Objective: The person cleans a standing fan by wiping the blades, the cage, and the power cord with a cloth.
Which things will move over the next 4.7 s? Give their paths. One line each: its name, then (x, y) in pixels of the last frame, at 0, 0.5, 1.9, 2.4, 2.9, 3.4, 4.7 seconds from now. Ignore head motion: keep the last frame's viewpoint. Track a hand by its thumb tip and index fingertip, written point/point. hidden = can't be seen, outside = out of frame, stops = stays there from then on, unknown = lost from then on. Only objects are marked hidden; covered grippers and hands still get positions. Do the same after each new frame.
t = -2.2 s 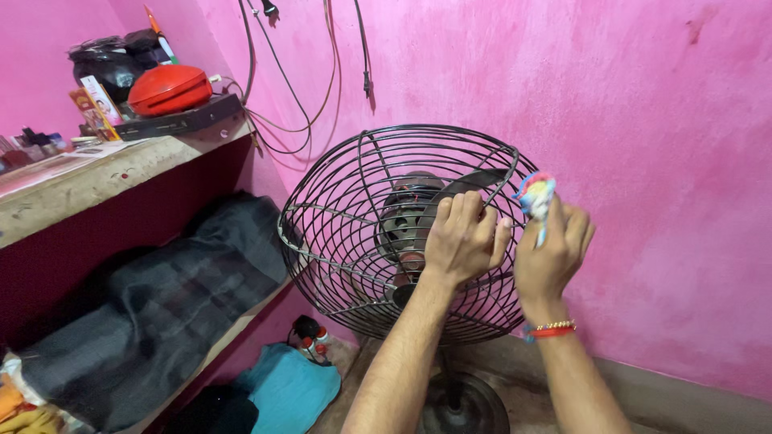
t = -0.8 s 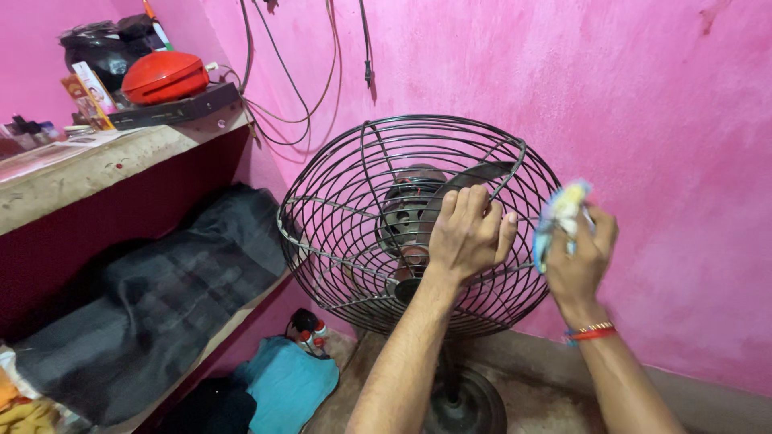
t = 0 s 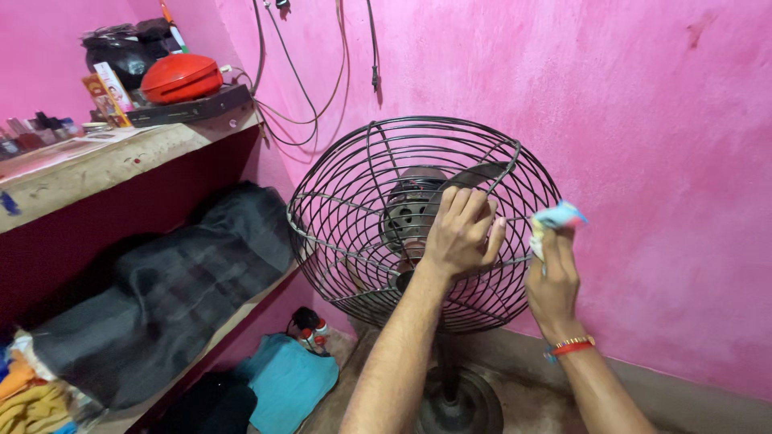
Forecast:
multicolored cleaning cloth: (552, 222) (521, 209) (479, 205) (505, 262) (478, 256) (461, 252) (470, 295)
left hand: (501, 221)/(488, 210) (451, 214)/(456, 190) (449, 231)/(443, 206) (452, 236)/(445, 209) (438, 230)/(435, 217) (425, 278)/(423, 253) (441, 290)/(440, 268)
right hand: (539, 246)/(546, 220) (506, 240)/(498, 212) (462, 243)/(451, 216) (501, 292)/(486, 267) (464, 288)/(449, 264) (450, 280)/(431, 261) (461, 303)/(468, 283)

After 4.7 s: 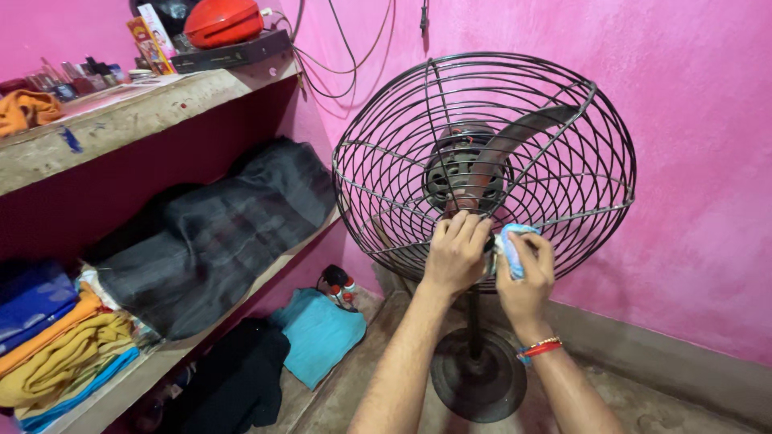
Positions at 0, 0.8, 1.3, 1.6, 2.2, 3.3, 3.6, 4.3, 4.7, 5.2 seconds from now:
multicolored cleaning cloth: (514, 245) (513, 246) (538, 245) (529, 250) (535, 241) (565, 233) (545, 260) (546, 260) (560, 229) (518, 294)
left hand: (483, 237)/(485, 214) (499, 239)/(496, 227) (509, 233)/(495, 230) (510, 232)/(495, 232) (510, 231)/(495, 232) (535, 231)/(543, 211) (537, 236)/(542, 227) (537, 234)/(539, 230) (544, 246)/(544, 234) (552, 248)/(554, 217)
right hand: (503, 253)/(513, 232) (505, 258)/(511, 241) (538, 250)/(550, 233) (521, 259)/(529, 246) (530, 243)/(539, 234) (559, 237)/(570, 222) (540, 263)/(547, 252) (537, 266)/(544, 255) (557, 233)/(567, 221) (517, 280)/(525, 261)

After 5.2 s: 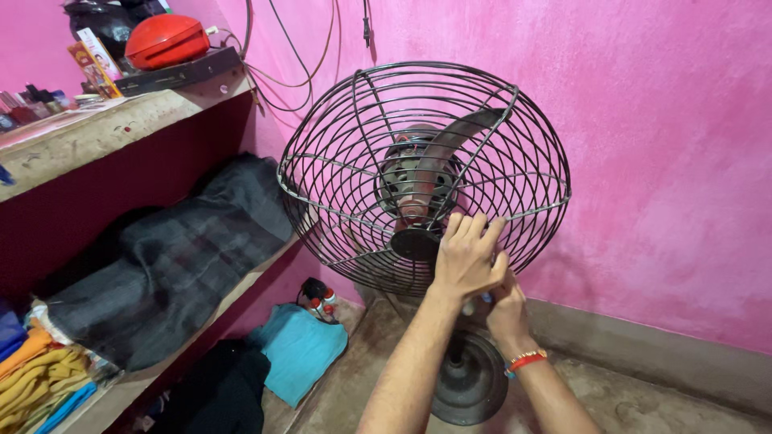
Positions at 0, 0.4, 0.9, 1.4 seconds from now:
multicolored cleaning cloth: (480, 300) (534, 232) (524, 264) (523, 265)
left hand: (502, 253)/(501, 224) (512, 240)/(512, 216) stops
right hand: (479, 286)/(484, 267) (534, 234)/(544, 220) (515, 266)/(517, 262) (510, 261)/(511, 268)

